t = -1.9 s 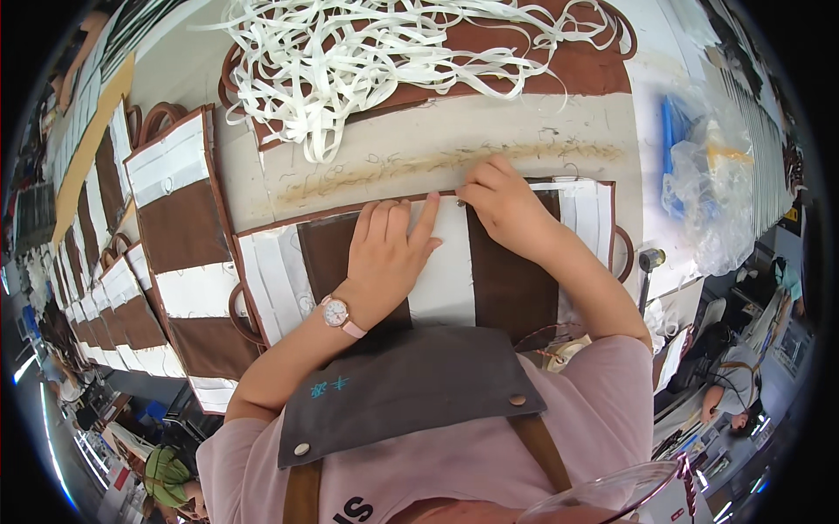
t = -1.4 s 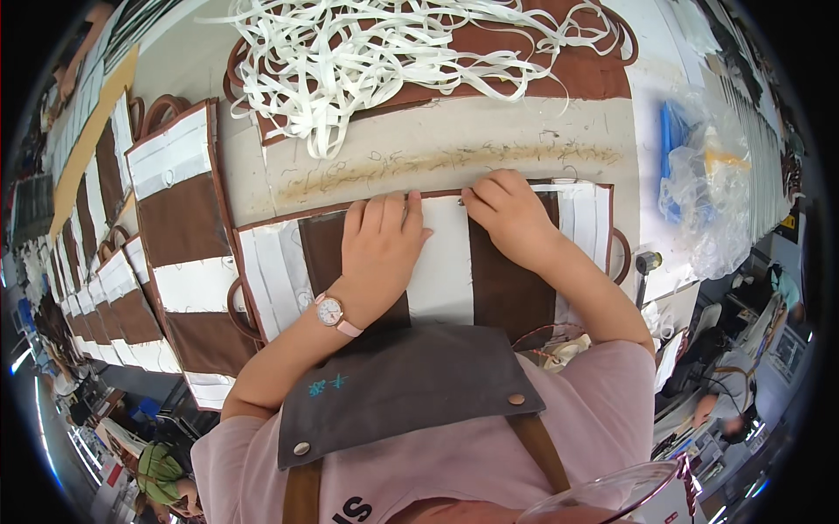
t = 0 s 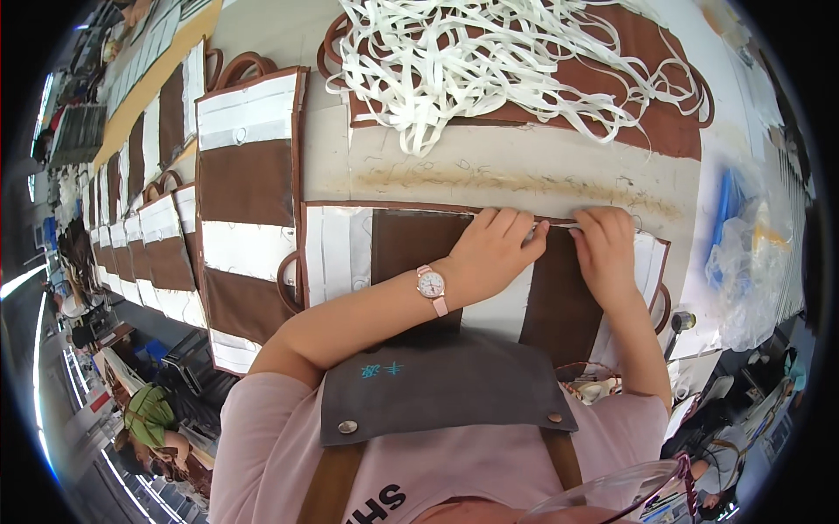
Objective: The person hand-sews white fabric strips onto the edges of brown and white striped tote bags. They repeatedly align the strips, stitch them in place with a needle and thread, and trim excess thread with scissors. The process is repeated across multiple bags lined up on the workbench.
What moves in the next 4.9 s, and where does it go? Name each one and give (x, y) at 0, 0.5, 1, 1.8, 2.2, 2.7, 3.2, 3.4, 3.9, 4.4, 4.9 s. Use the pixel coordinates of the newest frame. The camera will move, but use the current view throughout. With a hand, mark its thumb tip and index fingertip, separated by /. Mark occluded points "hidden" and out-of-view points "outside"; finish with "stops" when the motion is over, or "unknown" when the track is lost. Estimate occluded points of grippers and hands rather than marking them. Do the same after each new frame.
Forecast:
brown and white striped tote bag panel: (496, 295) (497, 292) (500, 289) (501, 292) (497, 290) (489, 279) (497, 280) (462, 302) (390, 317) (401, 301) (394, 299)
left hand: (522, 242)/(546, 224) (529, 266)/(558, 233) (533, 263)/(562, 230) (526, 256)/(548, 228) (510, 252)/(538, 224) (280, 233)/(278, 219) (282, 248)/(283, 241) (237, 280)/(236, 263) (345, 314)/(352, 292) (457, 326)/(485, 286) (482, 338)/(504, 286)
right hand: (577, 235)/(579, 215) (589, 231)/(588, 212) (583, 229)/(581, 219) (564, 253)/(563, 225) (592, 238)/(605, 222) (601, 214)/(618, 205) (629, 203)/(637, 200) (618, 212)/(621, 208) (564, 225)/(559, 211) (578, 249)/(572, 236) (518, 254)/(512, 240)

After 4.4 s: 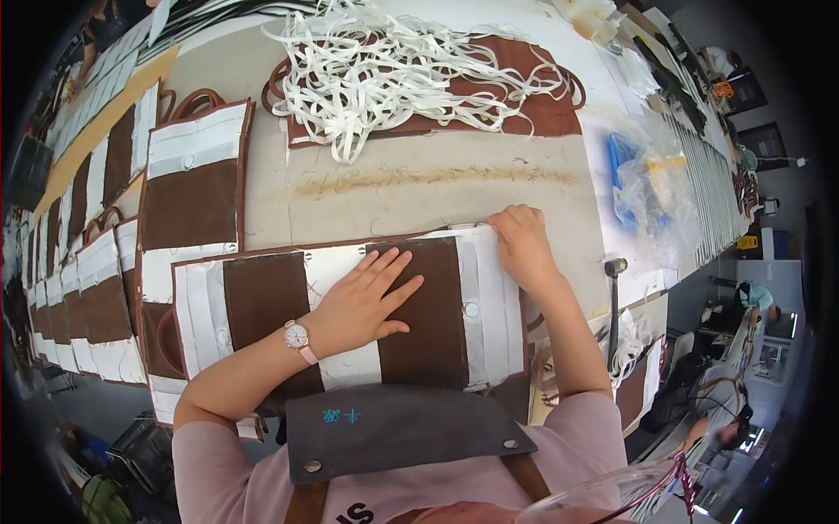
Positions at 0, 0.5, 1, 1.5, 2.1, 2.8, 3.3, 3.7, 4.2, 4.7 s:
left hand: (403, 332)/(421, 280) (431, 335)/(438, 277) (429, 336)/(440, 276) (428, 334)/(439, 274) (417, 323)/(429, 268) (408, 312)/(413, 263) (382, 298)/(380, 247) (435, 316)/(432, 262) (439, 295)/(443, 242) (430, 286)/(437, 243)
right hand: (496, 232)/(488, 222) (444, 246)/(436, 231) (452, 256)/(445, 237) (446, 251)/(437, 234) (445, 253)/(431, 239) (443, 261)/(428, 242) (441, 264)/(417, 243) (445, 248)/(426, 228) (453, 242)/(448, 233) (446, 238)/(444, 228)

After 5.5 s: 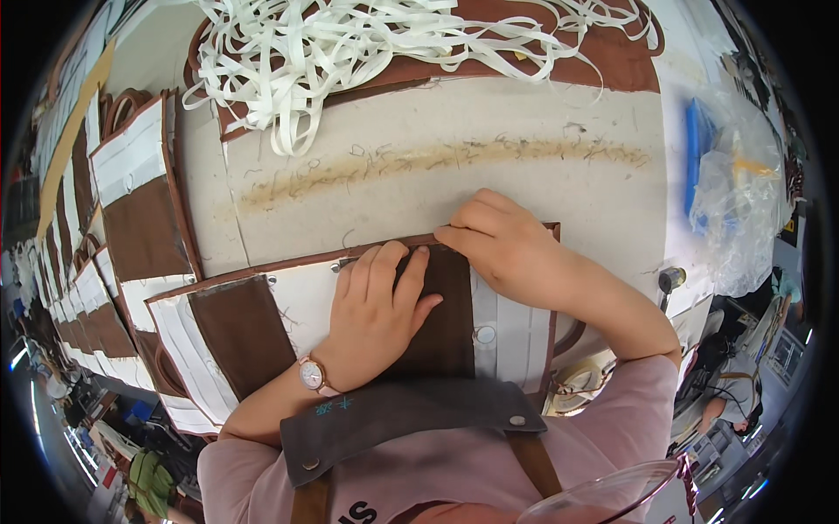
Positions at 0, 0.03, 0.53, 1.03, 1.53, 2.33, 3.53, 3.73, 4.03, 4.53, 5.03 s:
left hand: (428, 299)/(424, 250) (428, 299)/(424, 249) (370, 300)/(366, 254) (463, 315)/(467, 249) (463, 311)/(458, 247) (447, 301)/(441, 245) (435, 293)/(445, 246) (433, 293)/(442, 246) (431, 292)/(442, 245) (424, 291)/(430, 249) (405, 294)/(408, 249)
right hand: (468, 262)/(453, 238) (468, 264)/(455, 244) (470, 266)/(455, 252) (508, 239)/(497, 223) (486, 242)/(472, 228) (491, 268)/(479, 255) (466, 244)/(455, 228) (462, 240)/(451, 226) (460, 248)/(457, 241) (476, 268)/(465, 254) (477, 269)/(465, 255)

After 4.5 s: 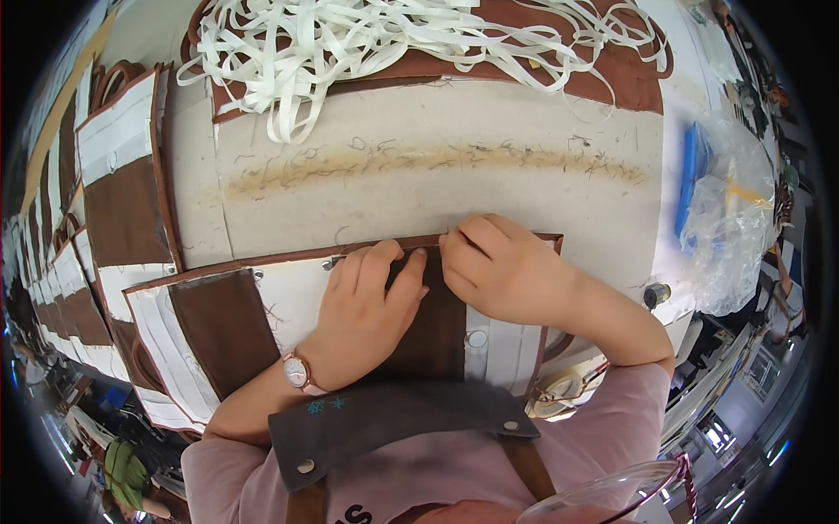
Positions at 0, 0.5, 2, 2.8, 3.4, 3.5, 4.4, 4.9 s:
brown and white striped tote bag panel: (308, 337) (309, 335) (312, 338) (314, 337) (312, 335) (313, 335) (328, 345) (327, 350)
white-handled awl: hidden hidden hidden hidden hidden hidden (560, 414) (560, 388)
left hand: (413, 293)/(424, 251) (393, 295)/(401, 249) (435, 294)/(446, 242) (470, 301)/(497, 244) (473, 291)/(503, 241) (472, 290)/(500, 241) (464, 231)/(473, 205) (458, 217)/(464, 195)
right hand: (468, 273)/(460, 258) (470, 274)/(459, 259) (499, 263)/(485, 244) (512, 239)/(509, 230) (537, 237)/(532, 216) (557, 233)/(556, 212) (618, 375)/(616, 378) (593, 393)/(593, 385)

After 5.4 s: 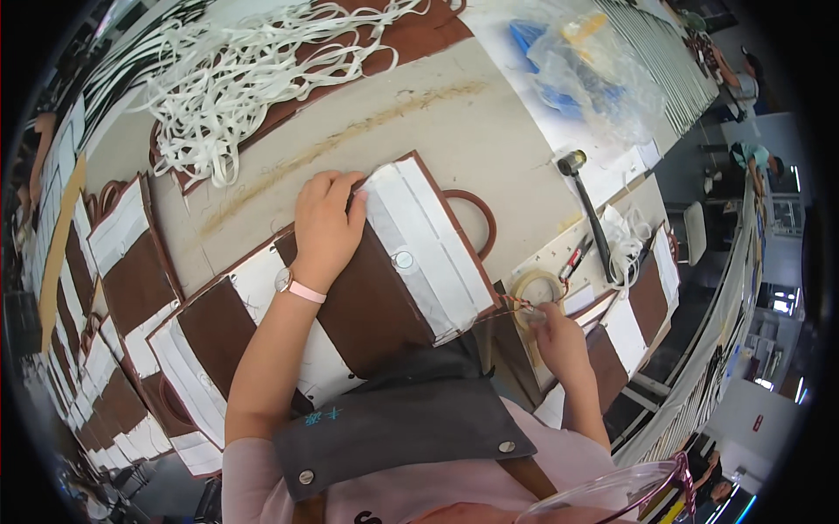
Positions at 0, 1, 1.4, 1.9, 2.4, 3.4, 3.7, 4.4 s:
white-handled awl: (534, 310) (411, 175) (400, 173) (410, 164) (403, 164) (396, 164) (384, 168) (399, 183)
left hand: (359, 194)/(357, 176) (379, 170)/(383, 177) (379, 173)/(386, 175) (379, 171)/(385, 161) (382, 170)/(388, 159) (384, 169)/(386, 158) (384, 168)/(382, 159) (372, 178)/(376, 167)
right hand: (540, 326)/(543, 310) (400, 188)/(401, 166) (396, 182)/(391, 166) (404, 179)/(401, 162) (400, 177)/(399, 160) (400, 174)/(397, 164) (402, 185)/(393, 174) (390, 191)/(392, 187)

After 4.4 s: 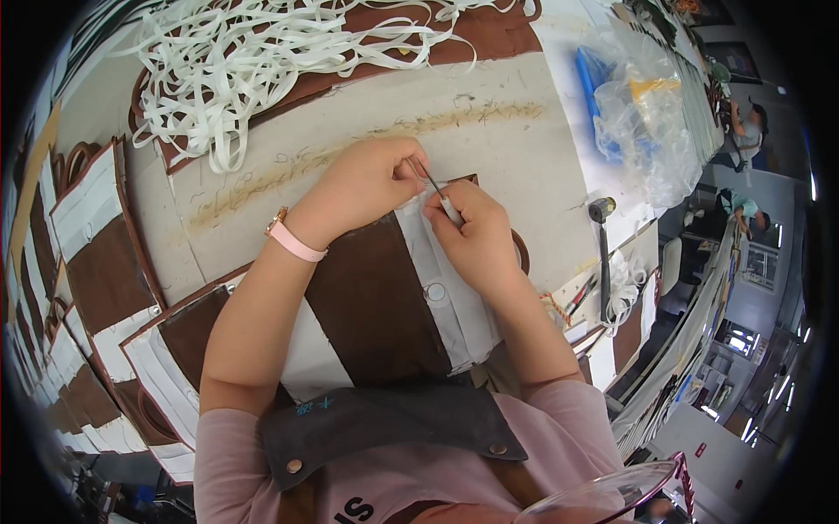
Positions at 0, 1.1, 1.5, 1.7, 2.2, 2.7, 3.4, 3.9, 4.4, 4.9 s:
white-handled awl: (447, 206) (440, 183) (463, 182) (453, 227) (443, 220) (539, 210) (563, 254) stops
red and black thread snips: (582, 293) (582, 293) (582, 293) (582, 293) (582, 293) (582, 293) (579, 292) (608, 293) (502, 228) (501, 230)
left hand: (410, 188)/(415, 175) (404, 198)/(409, 183) (389, 234)/(415, 203) (389, 230)/(416, 198) (390, 239)/(417, 201) (380, 231)/(409, 197) (384, 215)/(416, 185) (404, 204)/(400, 187) (418, 241)/(427, 233) (414, 232)/(423, 224)
right hand: (430, 209)/(434, 204) (428, 192)/(441, 194) (450, 195)/(452, 188) (459, 227)/(445, 203) (453, 229)/(435, 197) (530, 233)/(534, 198) (572, 295)/(582, 295) (604, 302)/(604, 276) (459, 224)/(454, 252) (454, 225)/(458, 252)

